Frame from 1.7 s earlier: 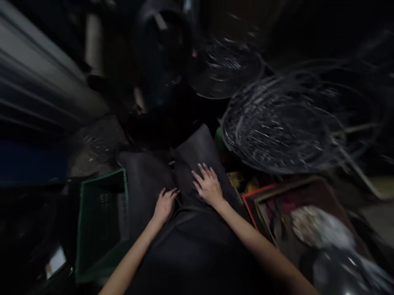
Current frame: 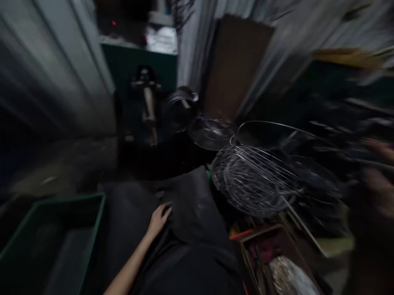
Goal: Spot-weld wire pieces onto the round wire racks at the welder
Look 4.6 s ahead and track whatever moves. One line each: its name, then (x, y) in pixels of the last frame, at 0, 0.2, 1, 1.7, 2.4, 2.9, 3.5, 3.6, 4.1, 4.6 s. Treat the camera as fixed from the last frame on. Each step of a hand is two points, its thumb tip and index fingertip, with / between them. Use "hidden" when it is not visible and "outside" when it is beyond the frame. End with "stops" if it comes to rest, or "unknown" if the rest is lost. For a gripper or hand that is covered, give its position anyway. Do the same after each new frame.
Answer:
round wire rack: hidden (188, 182) (169, 182) (156, 126) (153, 161) (154, 161) (145, 159) stops
left hand: (171, 207)/(173, 202) (148, 191)/(154, 185) (131, 181)/(134, 177) (113, 135)/(123, 136) (146, 161)/(154, 157) (153, 157)/(160, 155) (148, 153)/(152, 150) (147, 152)/(151, 149) stops

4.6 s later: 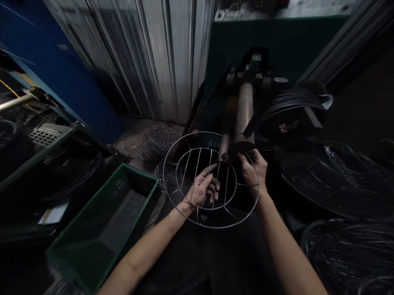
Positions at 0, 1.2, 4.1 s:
round wire rack: (209, 179) (211, 211) hidden
left hand: (215, 174)/(217, 165) (201, 213)/(211, 213) (206, 230)/(215, 215)
right hand: (238, 154)/(241, 155) (223, 207)/(230, 207) unknown

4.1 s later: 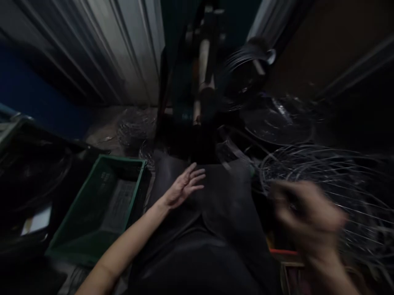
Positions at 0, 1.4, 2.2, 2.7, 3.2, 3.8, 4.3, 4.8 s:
round wire rack: hidden (189, 165) (198, 162) (199, 147) (193, 155) (189, 147) (189, 143) (185, 141)
left hand: (189, 171)/(195, 164) (185, 158)/(191, 140) (193, 135)/(199, 139) (197, 129)/(203, 132) (196, 132)/(200, 138) (193, 127)/(196, 131) (192, 124)/(195, 127) (193, 121)/(196, 128)

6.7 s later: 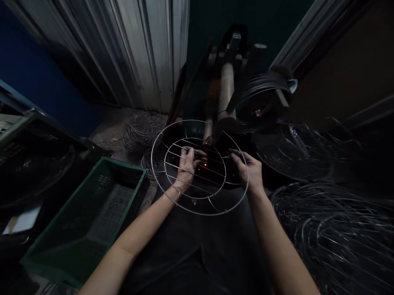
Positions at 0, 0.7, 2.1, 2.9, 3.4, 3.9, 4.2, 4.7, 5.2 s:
round wire rack: (198, 167) (194, 158) (190, 153) (194, 163) stops
left hand: (195, 146)/(195, 150) (187, 140)/(187, 143) (183, 144)/(182, 147) (196, 149)/(202, 145) (199, 147)/(205, 144) (198, 143)/(201, 149) (195, 140)/(195, 146) (193, 140)/(193, 144) (195, 146)/(194, 149)
right hand: (233, 159)/(232, 153) (222, 139)/(224, 139) (225, 156)/(226, 151) (220, 138)/(222, 139) (217, 136)/(221, 137) (231, 157)/(229, 153) (223, 143)/(224, 142) (218, 137)/(221, 138) (230, 156)/(231, 154)

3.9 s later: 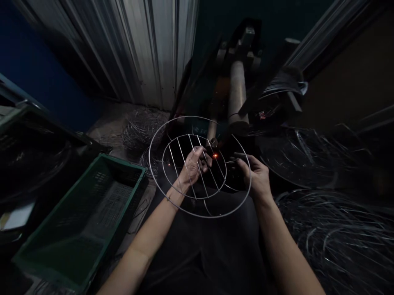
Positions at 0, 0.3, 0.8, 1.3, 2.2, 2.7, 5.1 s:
round wire rack: (197, 166) (196, 165) (196, 165) (199, 167) (196, 162) (194, 155) hidden
left hand: (203, 145)/(205, 152) (200, 143)/(199, 149) (198, 142)/(197, 146) (199, 148)/(198, 151) (193, 148)/(190, 150) (191, 142)/(188, 143) unknown
right hand: (237, 161)/(235, 157) (228, 146)/(229, 145) (224, 140)/(226, 140) (236, 160)/(237, 158) (233, 155)/(237, 155) (227, 144)/(231, 147) unknown

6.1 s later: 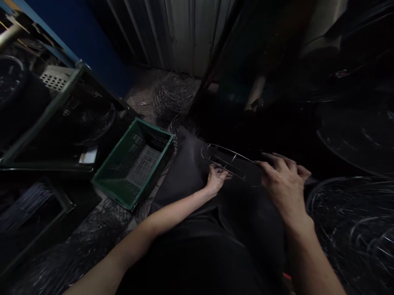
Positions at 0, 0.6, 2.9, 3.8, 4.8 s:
round wire rack: (231, 165) (239, 163) stops
thin wire ring: hidden hidden hidden (371, 86) (326, 155)
left hand: (230, 170)/(220, 167) (228, 187)/(222, 177) (235, 141)/(239, 116) (240, 152)/(260, 148) (308, 108)/(318, 109)
right hand: (261, 167)/(254, 165) (303, 170)/(318, 151) outside (317, 116)/(324, 120) (347, 173)/(333, 163)

